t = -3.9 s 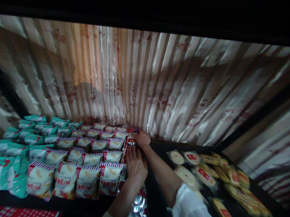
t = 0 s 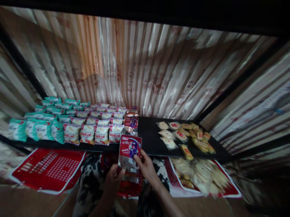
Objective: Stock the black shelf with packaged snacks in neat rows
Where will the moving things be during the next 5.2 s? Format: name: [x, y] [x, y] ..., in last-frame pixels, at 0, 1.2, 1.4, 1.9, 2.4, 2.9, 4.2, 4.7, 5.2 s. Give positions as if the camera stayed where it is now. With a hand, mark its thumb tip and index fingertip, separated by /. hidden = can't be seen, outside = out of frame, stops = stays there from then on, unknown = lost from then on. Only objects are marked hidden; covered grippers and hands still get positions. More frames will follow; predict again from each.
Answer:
red and silver foil snack packet: [130, 157] [132, 112] [132, 113] [132, 113] [131, 112] [131, 112] [132, 115] stops
left hand: [126, 169]/[123, 170] [137, 128]/[136, 118] [136, 128]/[136, 118] stops
right hand: [134, 156]/[133, 151] [136, 112]/[136, 111] [136, 112]/[135, 111] [136, 113]/[137, 111] [135, 112]/[134, 111] [130, 112]/[130, 111] [116, 171]/[112, 170] [117, 172]/[113, 167] [118, 171]/[118, 176]

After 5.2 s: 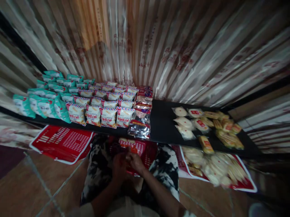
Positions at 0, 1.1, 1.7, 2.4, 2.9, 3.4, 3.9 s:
red and silver foil snack packet: [119, 153] [145, 133] [146, 108] [144, 107] [142, 105] [142, 105] [143, 103]
left hand: [124, 160]/[124, 154] [141, 142]/[140, 136] [143, 120]/[146, 112] [145, 122]/[147, 114] [145, 123]/[148, 115] stops
right hand: [126, 154]/[126, 158] [155, 132]/[152, 127] [153, 102]/[154, 99] [151, 104]/[152, 100] [143, 103]/[142, 99] [142, 103]/[141, 99] [139, 95]/[142, 90]

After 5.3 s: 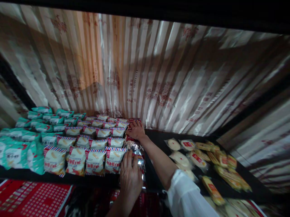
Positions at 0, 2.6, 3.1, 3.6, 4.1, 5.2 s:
red and silver foil snack packet: hidden hidden outside outside [152, 192] [156, 152]
left hand: [135, 167]/[137, 156] [116, 204]/[115, 204] outside outside outside/[136, 195] [143, 167]/[142, 153]
right hand: [125, 131]/[130, 124] outside/[111, 213] outside outside [161, 188]/[158, 177] [161, 146]/[163, 145]

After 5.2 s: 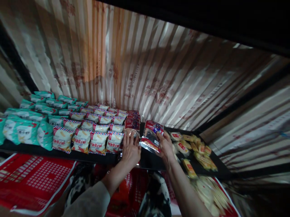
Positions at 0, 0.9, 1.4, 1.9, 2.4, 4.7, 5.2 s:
red and silver foil snack packet: [152, 137] [135, 125] [132, 123] [132, 124] [132, 124] stops
left hand: [140, 147]/[140, 137] [138, 153]/[138, 144] stops
right hand: [157, 132]/[158, 132] [138, 119]/[138, 118] [136, 122]/[138, 118] unknown

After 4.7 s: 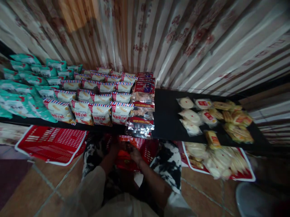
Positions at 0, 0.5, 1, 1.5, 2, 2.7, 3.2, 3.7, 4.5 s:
red and silver foil snack packet: [126, 146] [126, 152] [130, 160] [143, 165] [145, 167] [158, 170] [191, 169] [178, 157] [171, 147]
right hand: [125, 146]/[124, 143] [130, 159]/[126, 148] [136, 168]/[137, 170] [160, 180]/[157, 168] [167, 184]/[165, 170] [161, 186]/[172, 163] [191, 178]/[181, 161] [190, 174]/[175, 155] [176, 159]/[169, 142]

